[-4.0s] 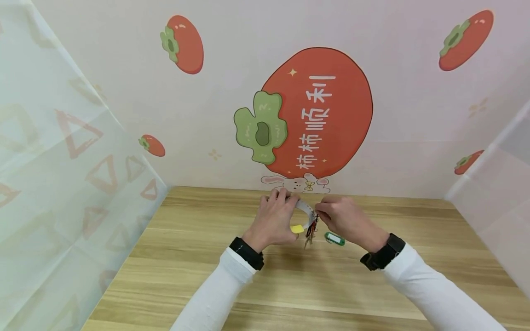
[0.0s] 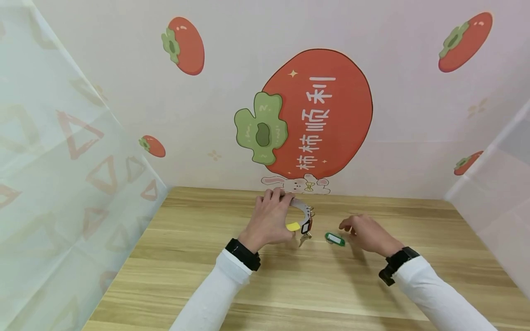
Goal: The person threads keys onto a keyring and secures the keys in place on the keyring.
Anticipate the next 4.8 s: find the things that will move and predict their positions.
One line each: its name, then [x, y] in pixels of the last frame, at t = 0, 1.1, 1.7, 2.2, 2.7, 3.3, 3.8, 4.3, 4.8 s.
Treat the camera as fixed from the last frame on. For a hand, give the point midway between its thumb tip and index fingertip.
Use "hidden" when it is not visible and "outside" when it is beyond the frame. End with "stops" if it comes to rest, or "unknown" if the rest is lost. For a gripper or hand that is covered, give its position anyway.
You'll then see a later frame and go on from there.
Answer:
key with green tag: [335, 239] [335, 239] [335, 239] [334, 238] [335, 237] [339, 234] [342, 229] [340, 218] [331, 217]
right hand: [340, 234] [342, 239] [339, 237] [337, 232] [336, 227] [337, 223] [339, 215] [337, 206] [329, 201]

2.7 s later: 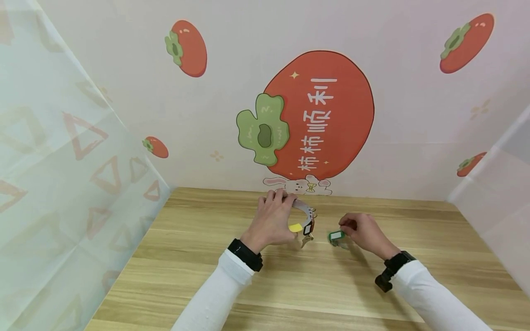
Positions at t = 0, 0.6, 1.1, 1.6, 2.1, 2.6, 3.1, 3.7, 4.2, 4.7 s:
key with green tag: [336, 237] [340, 235] [343, 230] [341, 219] [332, 218] [328, 217] [322, 217] [319, 216] [319, 220] [319, 224]
right hand: [338, 228] [339, 224] [340, 216] [338, 207] [331, 202] [327, 202] [322, 204] [318, 208] [317, 210] [315, 213]

